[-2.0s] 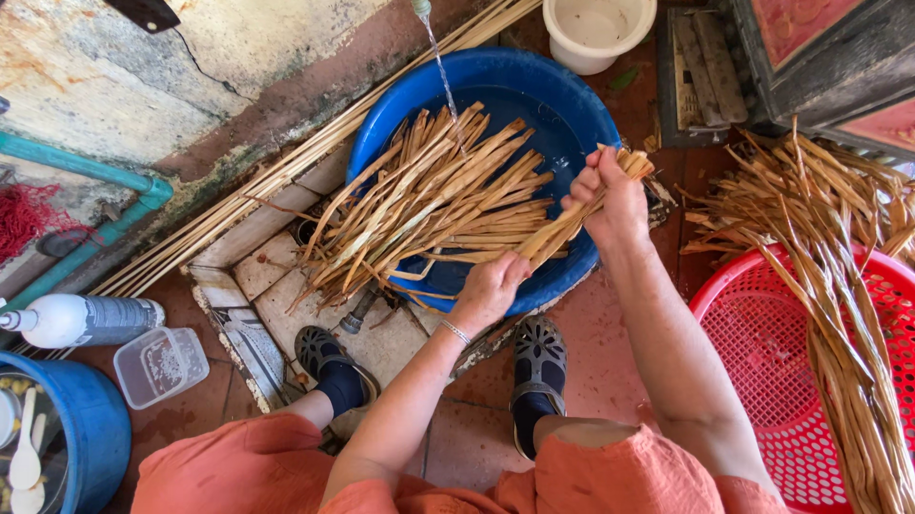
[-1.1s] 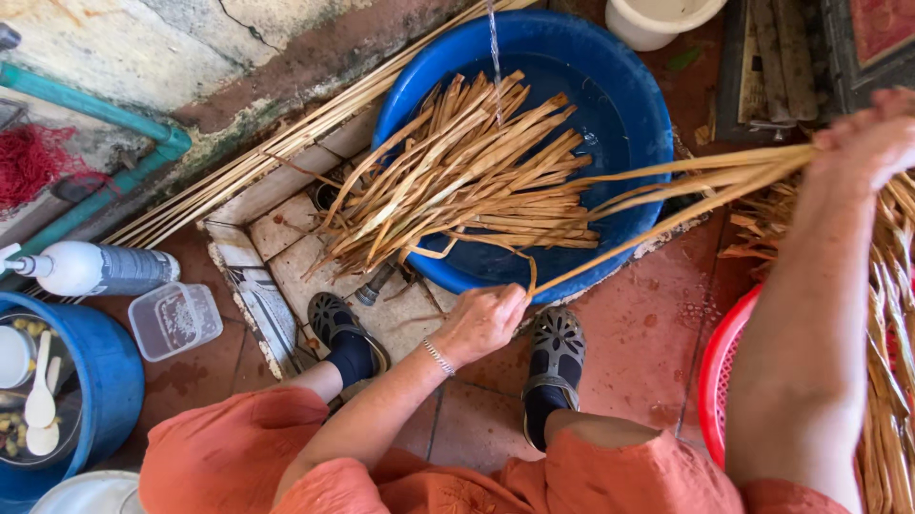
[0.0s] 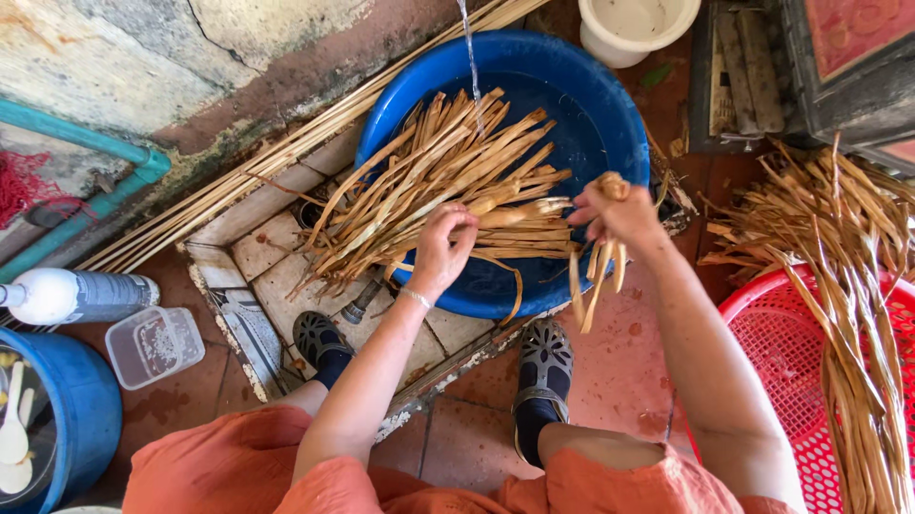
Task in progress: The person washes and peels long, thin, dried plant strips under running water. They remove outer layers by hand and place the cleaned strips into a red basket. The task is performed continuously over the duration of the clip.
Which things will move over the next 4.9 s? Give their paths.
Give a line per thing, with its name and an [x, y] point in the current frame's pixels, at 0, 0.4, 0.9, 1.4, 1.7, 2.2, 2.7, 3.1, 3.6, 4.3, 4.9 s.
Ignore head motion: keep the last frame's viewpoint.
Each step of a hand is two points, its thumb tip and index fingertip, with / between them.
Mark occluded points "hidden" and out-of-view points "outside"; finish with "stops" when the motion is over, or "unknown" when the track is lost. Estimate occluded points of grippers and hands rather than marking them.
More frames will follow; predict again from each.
bundle of dried plant strips: [606, 236] [568, 248] [570, 224] [547, 229] [530, 245] [526, 243] [538, 249] [540, 254] [524, 256] [587, 225] [651, 234]
left hand: [479, 227]/[477, 223] [511, 297]/[521, 289] [503, 264]/[483, 237] [474, 237]/[471, 216] [440, 227]/[437, 206] [469, 227]/[463, 233] [502, 251]/[501, 256] [511, 256]/[516, 227] [505, 236]/[506, 230] [524, 249]/[527, 245] [546, 311]/[534, 314]
right hand: [590, 189]/[583, 197] [554, 195]/[542, 204] [556, 191]/[559, 181] [535, 213]/[521, 178] [525, 250]/[510, 217] [520, 247]/[508, 220] [535, 250]/[521, 228] [526, 254]/[520, 231] [516, 250]/[508, 228] [614, 159]/[597, 162] [788, 148]/[762, 162]

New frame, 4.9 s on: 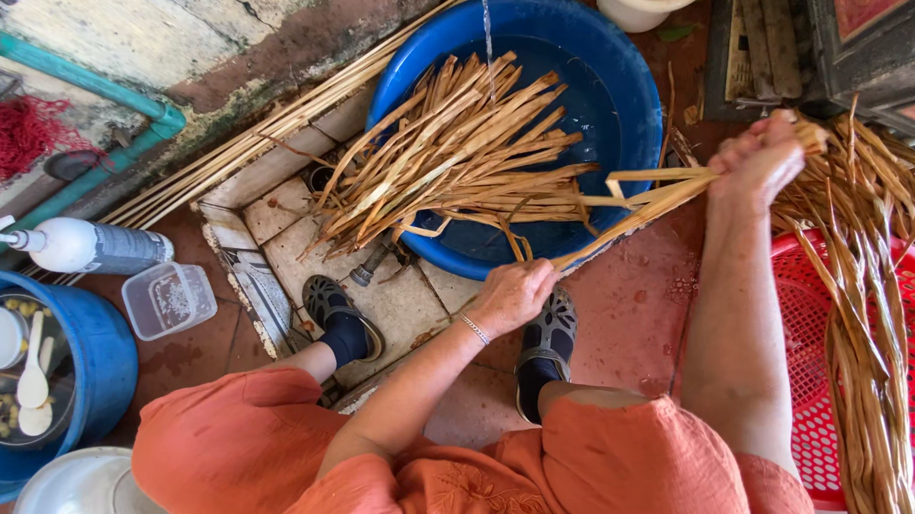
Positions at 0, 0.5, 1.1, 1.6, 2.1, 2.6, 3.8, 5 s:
bundle of dried plant strips: [661, 200] [730, 194] [601, 230] [605, 205] [575, 196] [575, 192] [573, 201] [567, 197]
left hand: [552, 275]/[540, 279] [504, 228]/[509, 204] [518, 208]/[527, 198] [538, 218]/[543, 202] [490, 185]/[500, 155] [501, 193]/[497, 212] [497, 188]/[493, 182] [513, 183]/[517, 180]
right hand: [805, 115]/[777, 128] [814, 106]/[835, 89] [606, 143]/[591, 154] [615, 141]/[607, 135] [559, 188]/[549, 161] [557, 180]/[551, 174] [541, 197]/[540, 188] [538, 188]/[538, 157]

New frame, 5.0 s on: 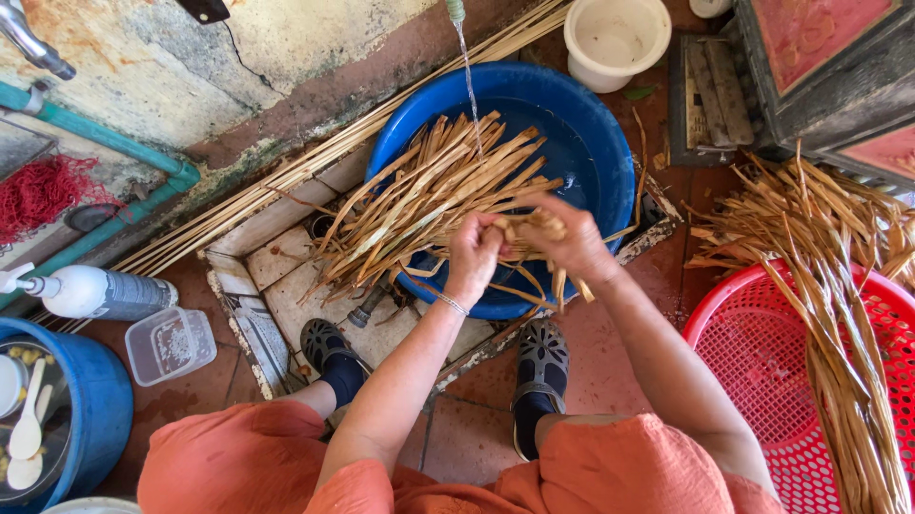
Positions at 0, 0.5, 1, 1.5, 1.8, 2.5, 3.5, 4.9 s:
bundle of dried plant strips: [550, 236] [567, 238] [607, 222] [688, 202] [665, 204] [612, 208] [585, 205] [502, 202]
left hand: [502, 225]/[505, 222] [525, 241]/[536, 230] [554, 296]/[548, 292] [512, 306]/[499, 313] [468, 274]/[474, 259] [461, 240]/[465, 233] [471, 218]/[457, 152] [431, 218]/[431, 220]
right hand: [524, 228]/[522, 200] [582, 170]/[570, 173] [681, 130]/[667, 144] [861, 108]/[833, 116] unknown

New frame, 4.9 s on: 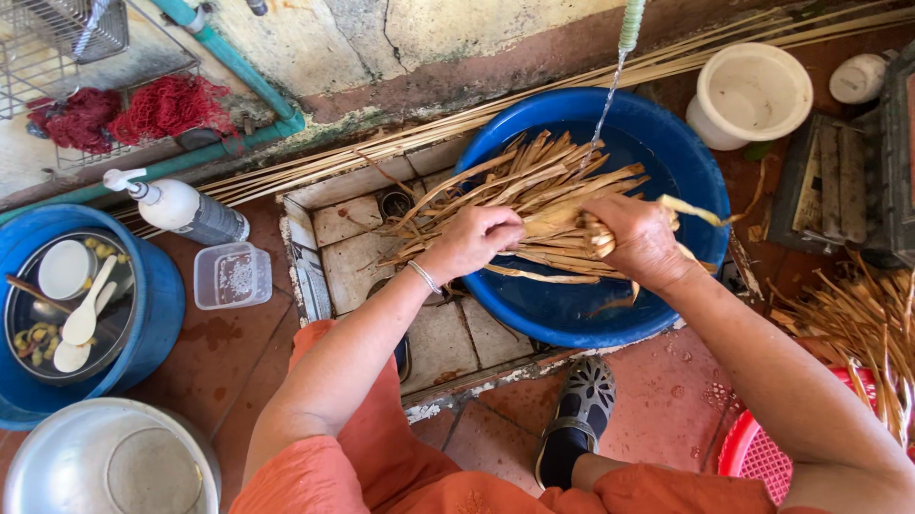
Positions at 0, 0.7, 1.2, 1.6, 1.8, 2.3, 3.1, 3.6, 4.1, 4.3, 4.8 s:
bundle of dried plant strips: [598, 233] [604, 234] [593, 240] [584, 234] [642, 214] [603, 227] [607, 235] [582, 235] [521, 220] [515, 215] [582, 193]
left hand: [521, 229]/[519, 230] [528, 224]/[525, 221] [558, 245]/[566, 214] [554, 229]/[557, 222] [550, 226]/[544, 208] [540, 224]/[552, 195] [542, 215]/[536, 215] [534, 220]/[530, 231] [505, 200]/[516, 187] [502, 197]/[504, 188] [528, 194]/[530, 186]
right hand: [589, 233]/[581, 206] [596, 235]/[586, 212] [580, 237]/[577, 218] [576, 232]/[575, 218] [610, 208]/[613, 195] [588, 234]/[576, 201] [596, 237]/[583, 200] [567, 252]/[563, 216] [534, 231]/[533, 216] [529, 227]/[533, 216] [601, 197]/[600, 172]

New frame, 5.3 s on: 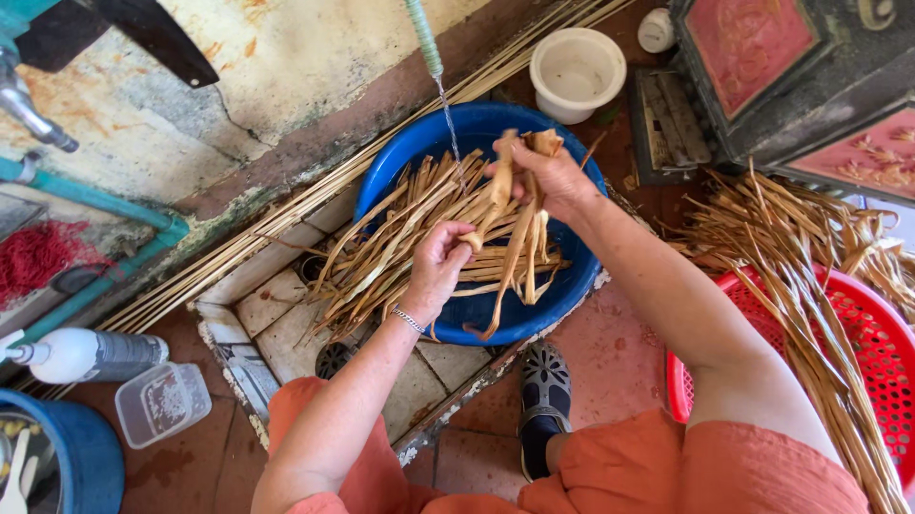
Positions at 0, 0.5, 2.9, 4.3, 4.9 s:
bundle of dried plant strips: [529, 214] [531, 182] [524, 180] [551, 179] outside
left hand: [472, 242]/[473, 228] [484, 245]/[474, 218] [461, 270]/[454, 265] [537, 238]/[525, 229] [648, 265]/[668, 228]
right hand: [513, 141]/[497, 152] [542, 94]/[535, 104] unknown

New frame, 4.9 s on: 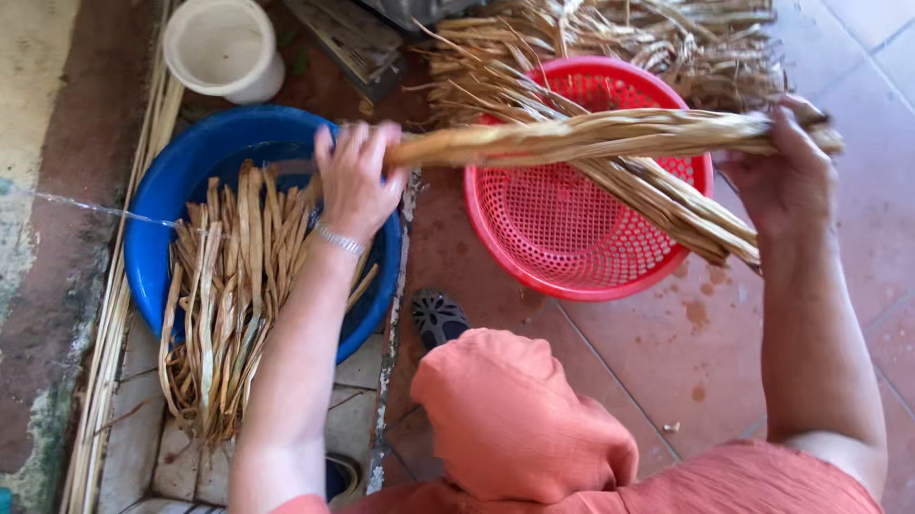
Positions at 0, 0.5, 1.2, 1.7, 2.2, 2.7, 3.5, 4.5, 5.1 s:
bundle of dried plant strips: [608, 137] [615, 168] [481, 146] stops
single dried plant strip: hidden hidden [371, 288] [347, 285] [350, 279] [319, 281] [339, 285] [394, 265] [340, 266]
left hand: [412, 178]/[394, 138] [382, 251]/[371, 226] [366, 314]/[361, 301] [336, 303]/[327, 287] [340, 297]/[343, 300] [309, 290]/[301, 290] [345, 288]/[334, 280] [383, 292]/[380, 290] [330, 291]/[328, 280]
right hand: [778, 117]/[769, 116] [760, 237]/[764, 231] [438, 232]/[432, 229] [375, 271]/[348, 258] [353, 255]/[351, 256] [343, 274]/[342, 269] [349, 275]/[348, 274] [385, 192]/[386, 205] [356, 238]/[330, 230]

